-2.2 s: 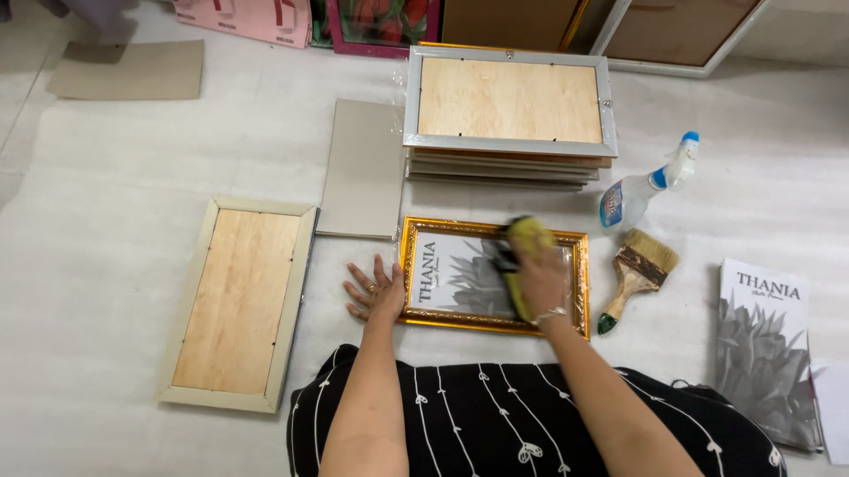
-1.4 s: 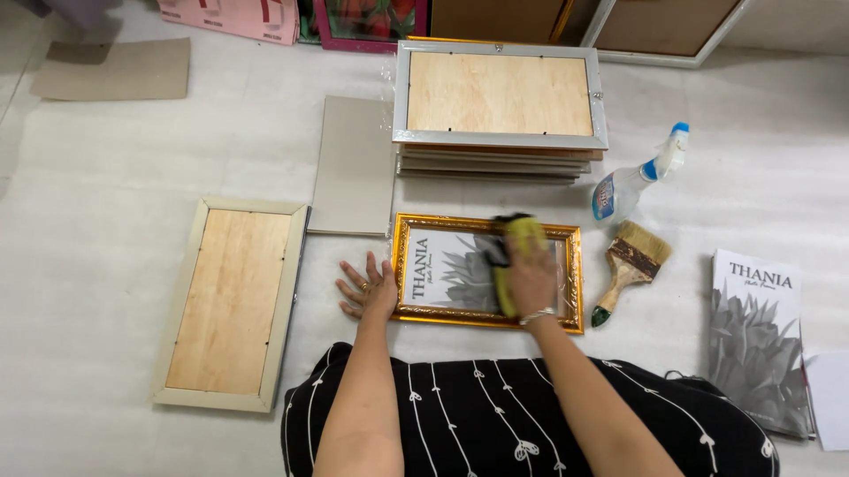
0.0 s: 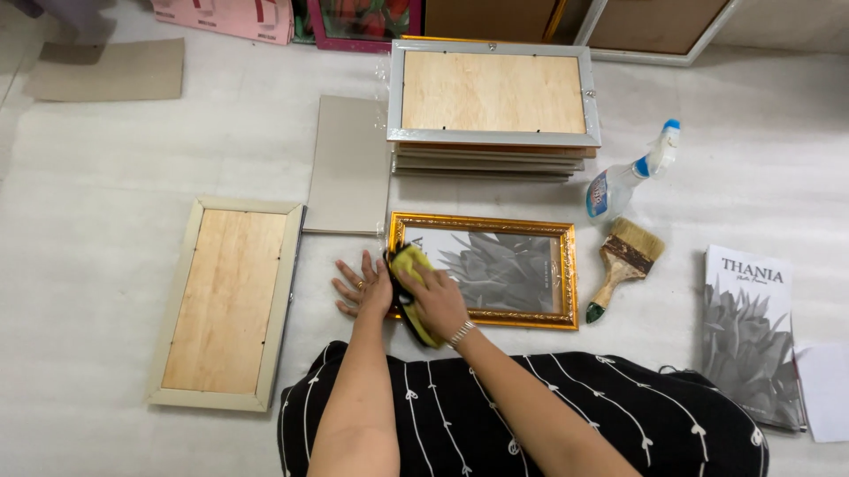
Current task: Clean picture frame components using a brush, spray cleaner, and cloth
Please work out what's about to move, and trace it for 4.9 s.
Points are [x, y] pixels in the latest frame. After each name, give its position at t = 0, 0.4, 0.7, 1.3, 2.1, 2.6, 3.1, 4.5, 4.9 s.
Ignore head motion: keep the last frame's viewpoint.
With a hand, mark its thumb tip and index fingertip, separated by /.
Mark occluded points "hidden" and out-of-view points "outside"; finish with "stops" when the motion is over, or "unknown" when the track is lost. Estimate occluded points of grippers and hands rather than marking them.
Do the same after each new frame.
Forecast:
yellow and black cleaning cloth: [413, 291] [518, 280] [416, 281] [471, 276] [538, 273] [534, 249] [483, 249] [399, 243] [529, 255]
right hand: [419, 295]/[398, 270] [515, 286]/[523, 259] [419, 290]/[400, 269] [463, 285]/[452, 268] [546, 282]/[531, 243] [533, 241]/[535, 217] [485, 244]/[471, 228] [399, 236]/[390, 211] [542, 256]/[537, 226]

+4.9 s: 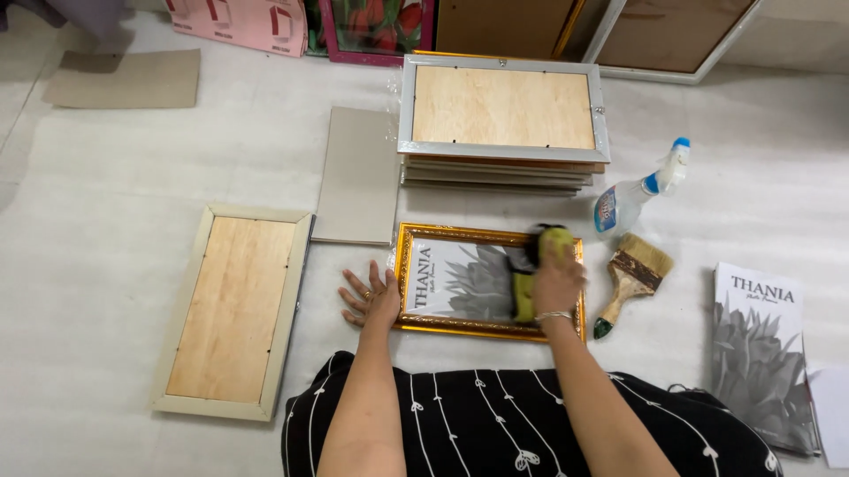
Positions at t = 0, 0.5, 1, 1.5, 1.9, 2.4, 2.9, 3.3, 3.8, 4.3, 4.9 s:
yellow and black cleaning cloth: [539, 269] [417, 285] [520, 295] [467, 298] [503, 269] [528, 282] [424, 305] [528, 296] [487, 293] [454, 269] [556, 273]
right hand: [551, 270]/[547, 239] [414, 283]/[408, 257] [529, 291]/[534, 268] [477, 294]/[468, 270] [505, 265]/[518, 241] [534, 286]/[531, 259] [423, 310]/[410, 286] [536, 295]/[539, 271] [501, 293]/[492, 269] [451, 266]/[454, 248] [557, 274]/[569, 248]

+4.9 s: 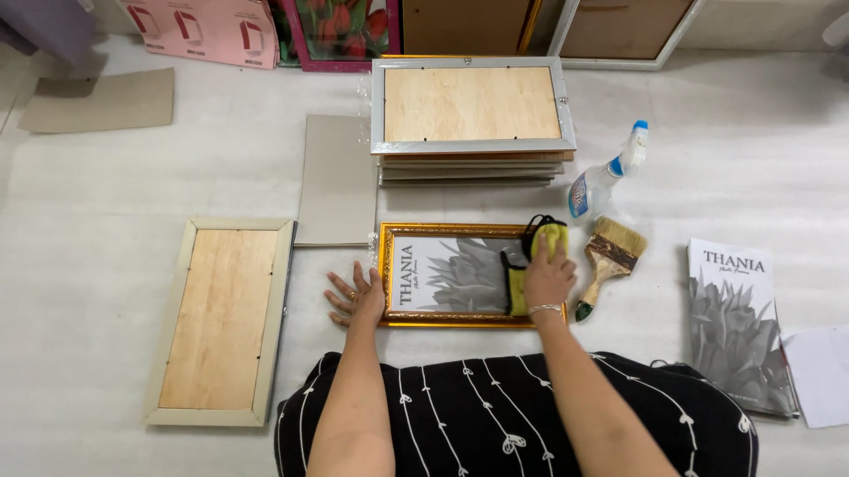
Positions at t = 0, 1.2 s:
yellow and black cleaning cloth: [535, 260] [600, 288]
left hand: [371, 269]/[354, 265] [391, 286]/[377, 281]
right hand: [536, 261]/[545, 234] [603, 274]/[594, 265]

